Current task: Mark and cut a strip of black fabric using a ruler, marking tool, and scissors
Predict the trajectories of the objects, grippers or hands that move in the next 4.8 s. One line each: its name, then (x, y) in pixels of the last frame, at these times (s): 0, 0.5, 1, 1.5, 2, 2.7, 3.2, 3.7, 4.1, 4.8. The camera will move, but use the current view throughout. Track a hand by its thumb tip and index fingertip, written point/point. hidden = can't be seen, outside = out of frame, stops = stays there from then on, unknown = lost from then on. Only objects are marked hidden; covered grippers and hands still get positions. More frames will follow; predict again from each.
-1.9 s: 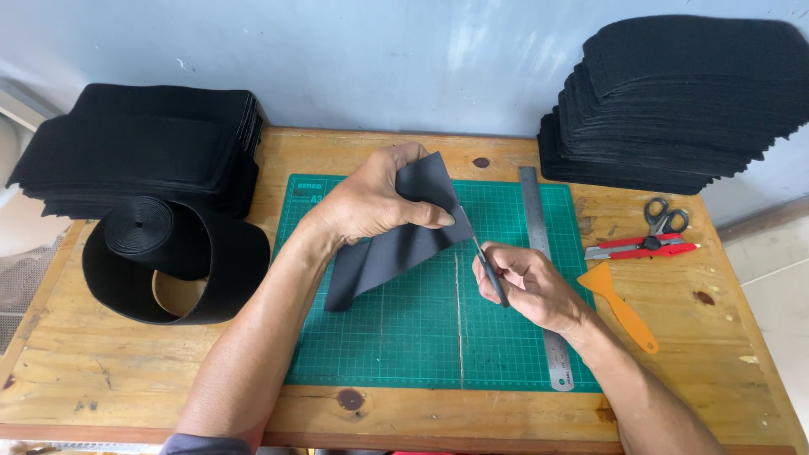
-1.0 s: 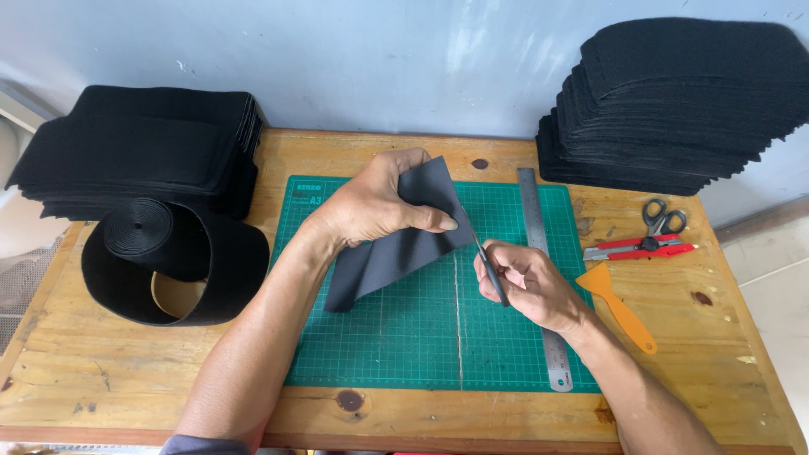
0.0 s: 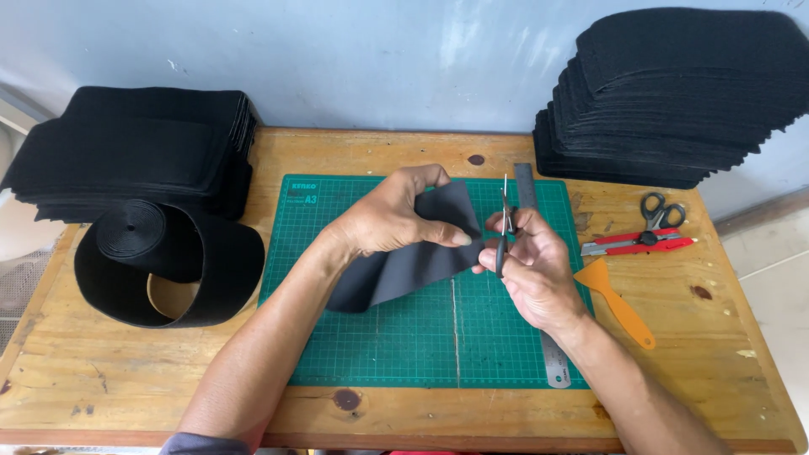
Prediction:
black fabric strip: (404, 262) (393, 247) (386, 248) (388, 248) (388, 248) (391, 252) (395, 258) (444, 269) (450, 205) (447, 157)
black-handled scissors: (504, 227) (481, 248) (481, 251) (481, 255) (482, 256) (482, 254) (483, 251) (541, 202) (511, 216) (529, 211)
left hand: (465, 237)/(457, 207) (449, 207)/(440, 198) (444, 191)/(436, 194) (446, 193)/(437, 198) (439, 189)/(433, 200) (443, 196)/(440, 206) (444, 204)/(440, 214) (478, 259)/(479, 215) (477, 188)/(455, 162) (476, 201)/(462, 135)
right hand: (483, 256)/(498, 230) (477, 269)/(474, 271) (475, 274)/(480, 289) (472, 277)/(479, 296) (473, 279)/(480, 296) (472, 277)/(477, 294) (473, 271)/(480, 288) (515, 223)/(535, 208) (493, 236)/(518, 212) (515, 233)/(505, 235)

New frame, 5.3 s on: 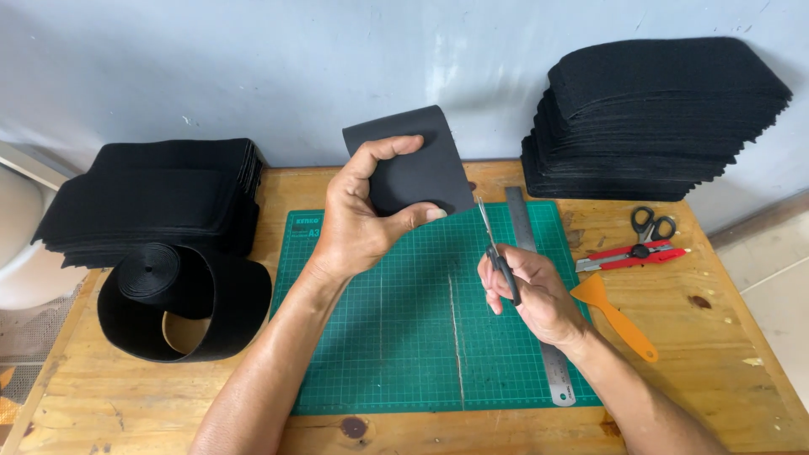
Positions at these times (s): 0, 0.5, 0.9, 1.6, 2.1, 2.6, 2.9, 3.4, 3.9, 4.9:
black fabric strip: (412, 167) (423, 173) (427, 178) (430, 189) (429, 187) (432, 186) (432, 190) (440, 195) (443, 199) (435, 190)
left hand: (440, 210)/(417, 139) (447, 217)/(427, 149) (448, 219)/(430, 151) (452, 222)/(444, 174) (453, 222)/(445, 174) (454, 224)/(446, 175) (454, 226)/(446, 177) (459, 232)/(455, 183) (462, 238)/(459, 188) (458, 232)/(451, 178)

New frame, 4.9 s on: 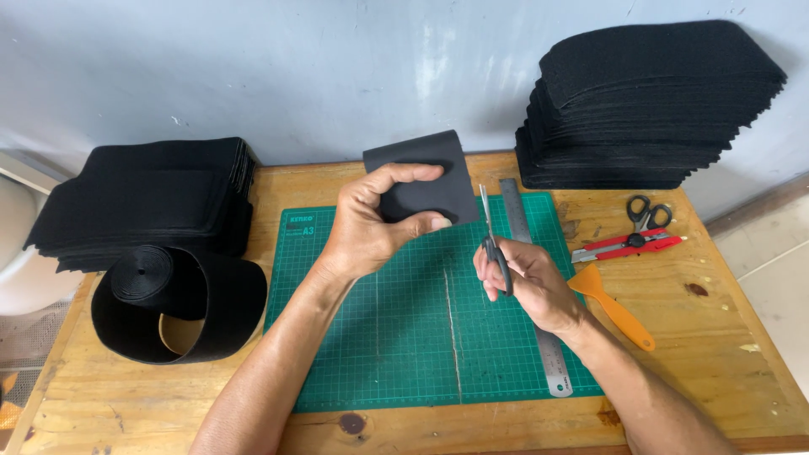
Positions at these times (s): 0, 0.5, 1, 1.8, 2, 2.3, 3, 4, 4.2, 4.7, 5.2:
black fabric strip: (423, 185) (417, 182) (451, 201) (420, 185) (428, 193) (429, 192) (438, 199) (443, 204) (442, 204) (421, 188) (429, 195)
black-handled scissors: (493, 244) (485, 249) (531, 222) (492, 252) (494, 249) (495, 252) (498, 249) (497, 242) (499, 248) (487, 251) (492, 249)
left hand: (448, 226)/(439, 172) (445, 220)/(432, 167) (467, 235)/(470, 198) (430, 202)/(419, 158) (441, 210)/(431, 166) (442, 210)/(432, 167) (449, 223)/(445, 179) (450, 231)/(449, 186) (451, 229)/(448, 184) (437, 209)/(427, 164) (444, 215)/(437, 172)
right hand: (482, 268)/(482, 282) (475, 274)/(482, 290) (500, 245)/(506, 239) (486, 274)/(482, 281) (482, 272)/(486, 287) stops

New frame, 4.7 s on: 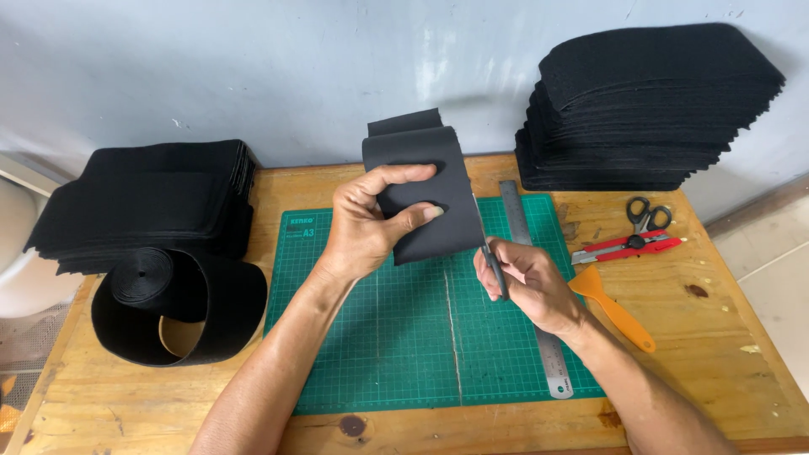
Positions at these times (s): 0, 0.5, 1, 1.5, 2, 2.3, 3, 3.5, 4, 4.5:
black fabric strip: (422, 190) (430, 197) (437, 203) (432, 199) (432, 182) (442, 201) (439, 199) (442, 202) (442, 203) (429, 190)
black-handled scissors: (488, 253) (493, 251) (497, 244) (527, 215) (501, 257) (498, 246) (502, 259) (501, 257) (498, 249) (493, 258)
left hand: (439, 211)/(429, 165) (445, 217)/(438, 173) (450, 222)/(443, 174) (443, 206)/(435, 171) (447, 205)/(442, 175) (452, 211)/(447, 180) (452, 213)/(447, 179) (453, 215)/(448, 180) (453, 218)/(449, 183) (438, 205)/(431, 170)
right hand: (479, 276)/(488, 291) (482, 271)/(488, 285) (488, 266)/(491, 285) (517, 238)/(503, 252) (488, 277)/(485, 274) (490, 265)/(496, 288) (485, 276)/(489, 289) (483, 274)/(488, 288) (481, 265)/(482, 281) (484, 278)/(481, 287)

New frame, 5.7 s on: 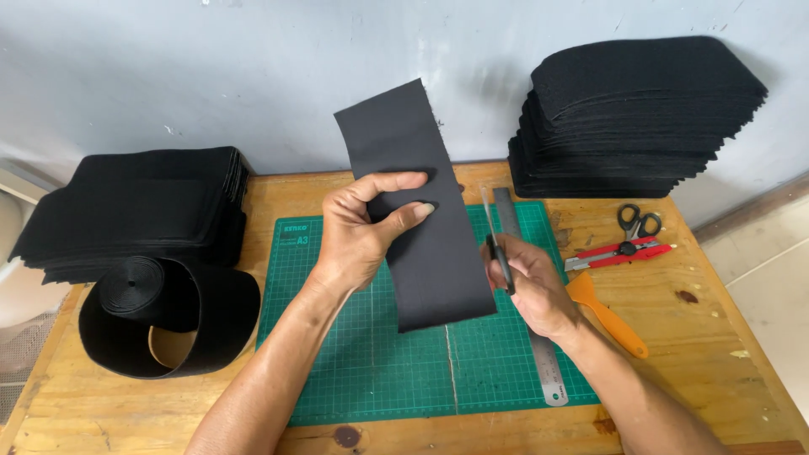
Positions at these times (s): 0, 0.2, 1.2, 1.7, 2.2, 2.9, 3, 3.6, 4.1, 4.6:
black fabric strip: (420, 206) (415, 202) (428, 214) (433, 217) (438, 223) (435, 224) (440, 228) (438, 226) (423, 210) (425, 213)
black-handled scissors: (497, 246) (488, 259) (488, 259) (489, 257) (490, 255) (489, 258) (490, 254) (493, 251) (484, 260) (485, 260)
left hand: (429, 209)/(419, 176) (428, 209)/(419, 174) (440, 221)/(435, 188) (444, 229)/(440, 193) (445, 232)/(444, 198) (448, 236)/(446, 202) (450, 239)/(450, 202) (448, 236)/(446, 198) (435, 218)/(426, 182) (437, 222)/(431, 186)
right hand: (490, 266)/(482, 270) (481, 278)/(472, 282) (479, 277)/(483, 290) (479, 275)/(482, 290) (478, 271)/(478, 287) (474, 274)/(482, 296) (474, 269)/(482, 293) (481, 274)/(488, 297) (471, 278)/(484, 299) (469, 277)/(484, 300)

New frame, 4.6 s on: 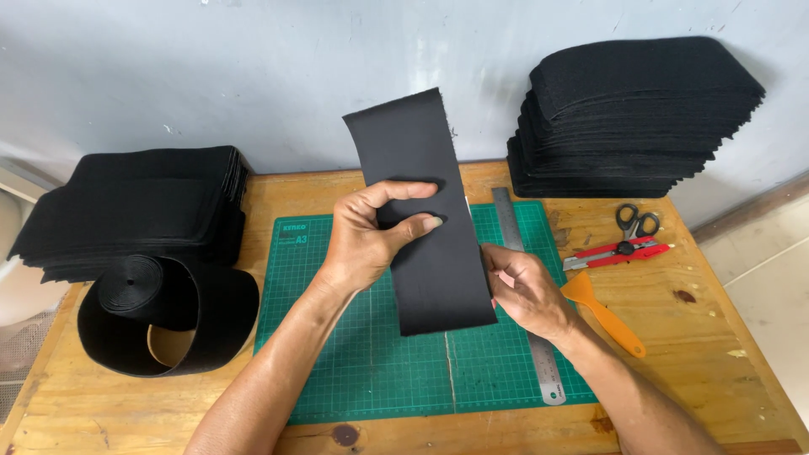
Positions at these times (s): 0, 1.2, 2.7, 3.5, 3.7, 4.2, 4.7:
black fabric strip: (425, 211) (440, 227) (441, 263) (449, 272) (448, 277) (448, 271) (449, 268)
black-handled scissors: (484, 259) (510, 234) (489, 263) (493, 262) stops
left hand: (437, 220)/(431, 185) (447, 222)/(446, 195) (442, 223)/(435, 188) (451, 233)/(447, 190) (455, 236)/(450, 192) (448, 231)/(444, 190) (448, 231)/(444, 190)
right hand: (468, 275)/(483, 299) (488, 257)/(492, 260) (470, 271)/(473, 292) (475, 278)/(470, 287) (472, 265)/(464, 275) (475, 272)/(474, 286) (473, 270)/(478, 289)

